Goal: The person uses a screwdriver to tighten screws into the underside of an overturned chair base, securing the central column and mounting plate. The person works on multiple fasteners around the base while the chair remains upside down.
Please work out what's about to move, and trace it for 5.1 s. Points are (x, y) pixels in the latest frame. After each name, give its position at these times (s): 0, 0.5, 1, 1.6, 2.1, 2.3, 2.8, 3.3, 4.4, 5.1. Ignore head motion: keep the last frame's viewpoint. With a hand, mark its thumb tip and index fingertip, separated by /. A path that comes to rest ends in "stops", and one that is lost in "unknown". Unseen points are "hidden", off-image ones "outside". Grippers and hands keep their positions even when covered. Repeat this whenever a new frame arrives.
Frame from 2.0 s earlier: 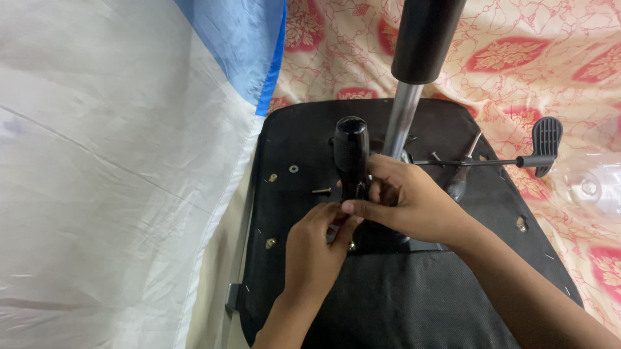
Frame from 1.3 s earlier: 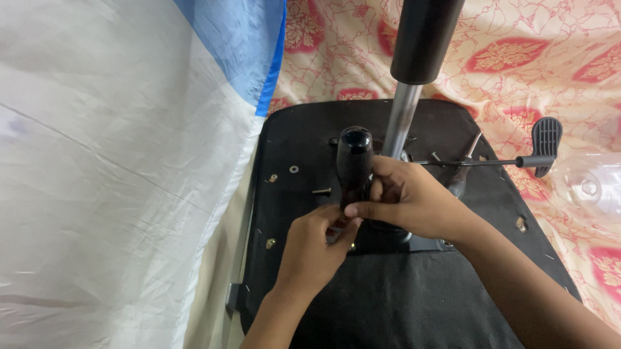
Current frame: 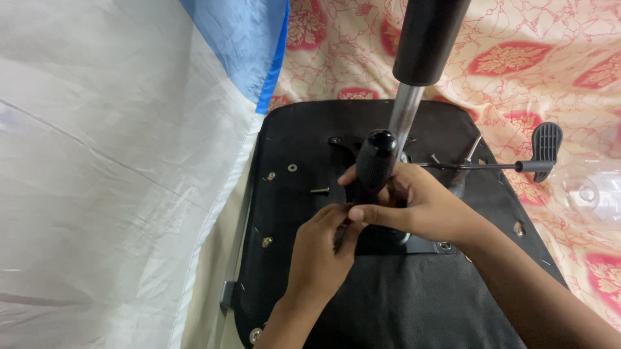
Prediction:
black-handled screwdriver: (370, 179) (363, 180) (367, 185) (358, 183) (357, 180) (357, 184) (354, 183) (350, 181) (359, 191) (363, 187)
left hand: (365, 217)/(361, 214) (368, 217)/(364, 214) (360, 220)/(359, 218) (358, 220)/(353, 230) (364, 218)/(353, 214) (358, 220)/(352, 222) (358, 218)/(352, 214) (354, 217)/(354, 218) (361, 224)/(354, 226) (362, 219)/(354, 213)
right hand: (351, 215)/(340, 185) (358, 213)/(342, 191) (361, 215)/(344, 197) (348, 219)/(345, 196) (351, 217)/(355, 190) (349, 223)/(355, 198) (349, 217)/(356, 195) (354, 213)/(352, 198) (350, 229)/(357, 204) (354, 222)/(351, 200)

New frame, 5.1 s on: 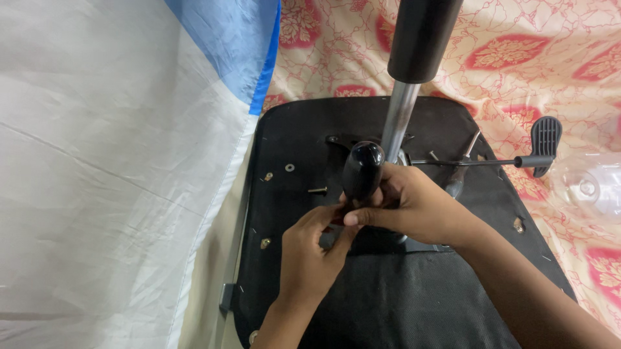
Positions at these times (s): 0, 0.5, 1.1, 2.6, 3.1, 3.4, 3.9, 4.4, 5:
black-handled screwdriver: (360, 186) (343, 183) (350, 184) (353, 185) (358, 180) (358, 189) (357, 182) (347, 183) (344, 177)
right hand: (351, 221)/(349, 199) (355, 217)/(345, 194) (339, 224)/(355, 197) (343, 222)/(351, 193) (349, 211)/(337, 193) (348, 224)/(347, 204) (350, 212)/(339, 191) (350, 215)/(336, 191) (354, 216)/(339, 190)

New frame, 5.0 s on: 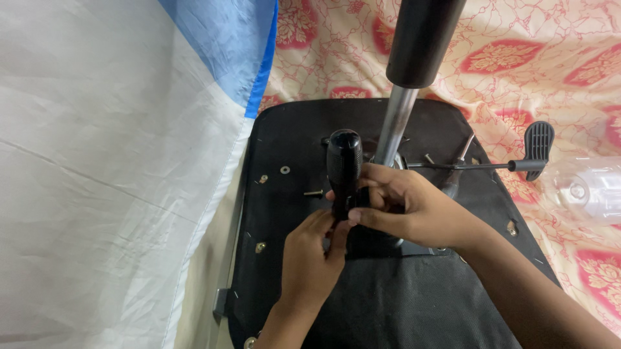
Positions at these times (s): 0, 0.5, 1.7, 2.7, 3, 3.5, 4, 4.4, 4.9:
black-handled screwdriver: (343, 179) (349, 188) (342, 184) (352, 189) (348, 181) (363, 182) (366, 177) (359, 179) (367, 187)
left hand: (349, 219)/(349, 224) (350, 221)/(344, 223) (345, 224)/(346, 223) (356, 220)/(348, 229) (350, 217)/(353, 215) (363, 219)/(357, 215) (357, 222)/(359, 221) (357, 225)/(356, 223) (361, 228)/(357, 225)
right hand: (352, 219)/(337, 193) (339, 225)/(354, 198) (349, 218)/(340, 192) (342, 225)/(360, 201) (350, 206)/(337, 196) (349, 215)/(332, 189) (350, 214)/(336, 192) (353, 220)/(361, 194) (363, 217)/(343, 198)

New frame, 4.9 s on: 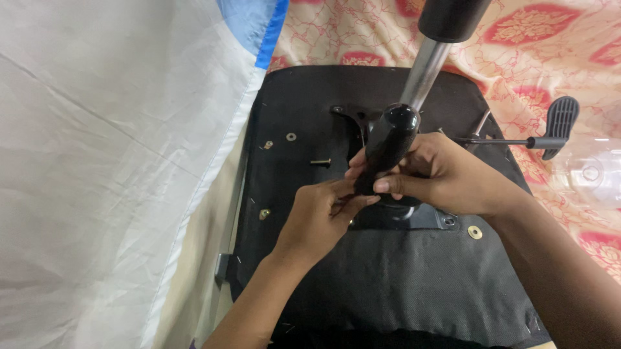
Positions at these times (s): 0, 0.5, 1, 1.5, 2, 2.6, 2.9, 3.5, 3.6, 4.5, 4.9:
black-handled screwdriver: (382, 157) (376, 155) (363, 159) (372, 153) (361, 164) (361, 158) (357, 163) (363, 171) (369, 169) (365, 160) (364, 159)
left hand: (373, 201)/(369, 198) (369, 198)/(365, 199) (370, 202)/(359, 213) (366, 191)/(358, 190) (373, 196)/(365, 198) (362, 197)/(352, 192) (356, 201)/(350, 195) (368, 200)/(356, 193) (365, 196)/(355, 193) (369, 195)/(362, 196) (370, 195)/(363, 197)
right hand: (378, 187)/(358, 167) (362, 200)/(365, 165) (370, 191)/(367, 171) (368, 189)/(354, 158) (363, 197)/(367, 175) (366, 198)/(365, 172) (369, 191)/(365, 172) (361, 202)/(366, 178) (362, 202)/(371, 178) (362, 198)/(400, 184) (364, 198)/(371, 177)

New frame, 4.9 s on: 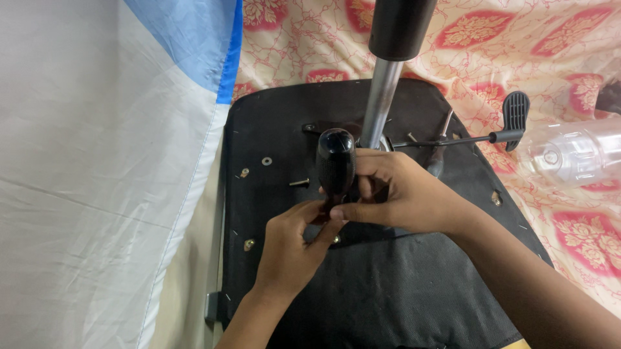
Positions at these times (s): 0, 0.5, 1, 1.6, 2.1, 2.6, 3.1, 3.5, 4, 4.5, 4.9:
right hand: (339, 219)/(344, 197) (338, 217)/(339, 195) (343, 213)/(349, 196) (338, 211)/(353, 194) (339, 210)/(354, 194) (340, 211)/(357, 197) (338, 215)/(339, 195) (338, 214)/(337, 190) (344, 216)/(332, 179) (340, 221)/(333, 185) (347, 205)/(322, 178)

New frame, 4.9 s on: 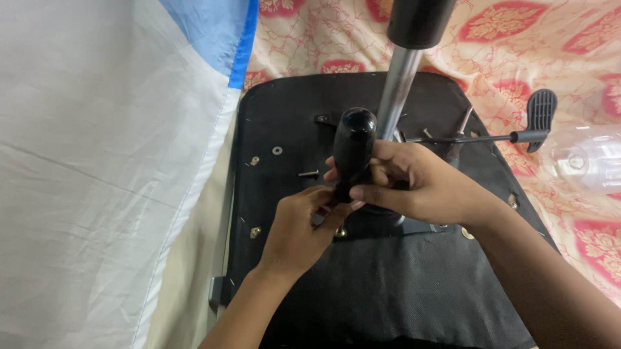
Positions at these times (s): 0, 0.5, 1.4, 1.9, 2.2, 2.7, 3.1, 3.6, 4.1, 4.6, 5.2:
black-handled screwdriver: (351, 163) (355, 167) (375, 174) (372, 180) (369, 180) (370, 180) (358, 177) (338, 180) (351, 188) (340, 183) (347, 184)
left hand: (354, 205)/(349, 207) (360, 211)/(351, 213) (364, 217)/(356, 212) (364, 217)/(358, 208) (362, 210)/(351, 203) (356, 219)/(347, 208) (354, 220)/(345, 227) (348, 219)/(355, 215) (352, 219)/(346, 210) (347, 222)/(348, 213) (356, 220)/(352, 224)
right hand: (357, 196)/(334, 168) (357, 200)/(344, 176) (355, 211)/(350, 199) (369, 214)/(340, 194) (353, 221)/(356, 199) (363, 210)/(338, 192) (356, 209)/(337, 190) (344, 214)/(350, 206) (345, 230)/(358, 199) (345, 219)/(357, 211) (349, 213)/(355, 209)

